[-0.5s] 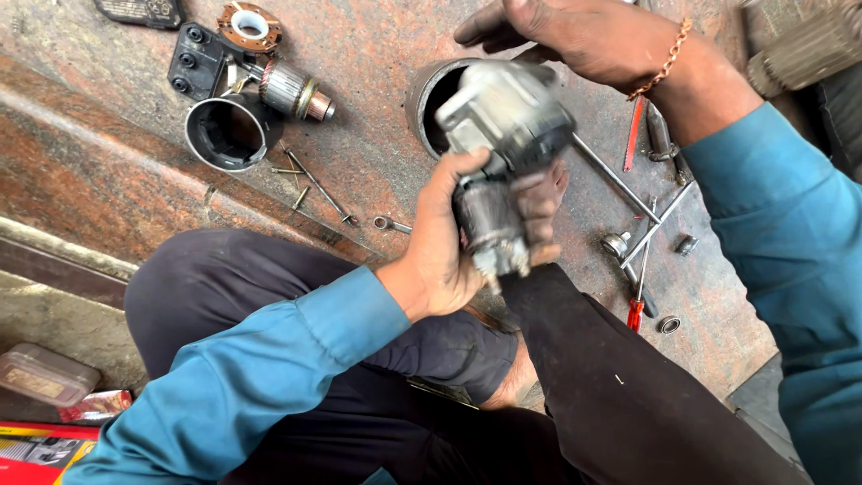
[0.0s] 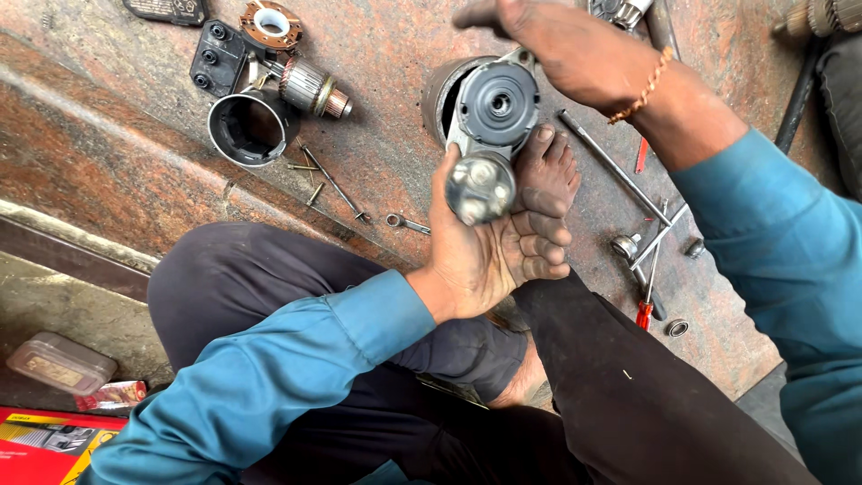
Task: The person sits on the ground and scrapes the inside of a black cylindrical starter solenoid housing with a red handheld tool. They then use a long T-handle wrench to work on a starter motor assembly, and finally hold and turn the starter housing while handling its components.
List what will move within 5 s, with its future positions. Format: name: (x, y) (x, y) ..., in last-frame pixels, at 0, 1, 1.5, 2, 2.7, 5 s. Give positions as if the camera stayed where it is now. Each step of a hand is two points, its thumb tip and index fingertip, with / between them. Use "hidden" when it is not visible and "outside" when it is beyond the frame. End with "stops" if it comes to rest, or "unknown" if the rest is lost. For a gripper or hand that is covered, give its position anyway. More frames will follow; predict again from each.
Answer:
silver starter drive housing: (482, 119) (488, 129) (489, 130) stops
cylindrical starter solenoid: (480, 186) (656, 140) (528, 25) (464, 33) (330, 51) (330, 51)
solenoid plunger with spring: hidden (490, 191) (489, 188) (489, 188) (516, 176) hidden
black-capped drive gear assembly: (500, 102) (514, 114) stops
left hand: (445, 146)/(558, 211) (448, 167)/(561, 213) (573, 254)/(589, 274) outside/(425, 17) (481, 24)/(478, 46) (437, 159)/(476, 46)
right hand: (500, 2)/(459, 21) (626, 174)/(629, 98) outside/(540, 6) (587, 63)/(585, 20) (513, 195)/(509, 152) (549, 65)/(554, 46)

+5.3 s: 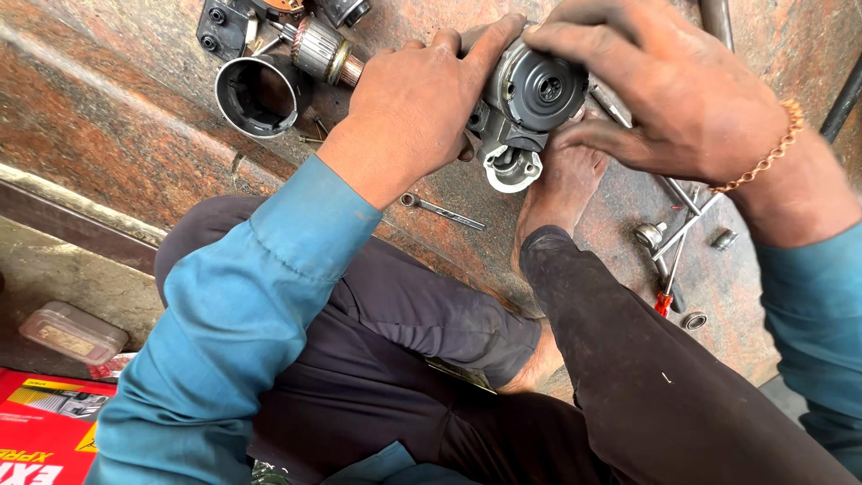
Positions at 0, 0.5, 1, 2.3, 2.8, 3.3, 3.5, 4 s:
black-capped drive gear assembly: (547, 88) (540, 92) (592, 84) hidden (595, 42) stops
right hand: (570, 142)/(541, 34) (575, 112)/(521, 45) (607, 143)/(579, 46) unknown

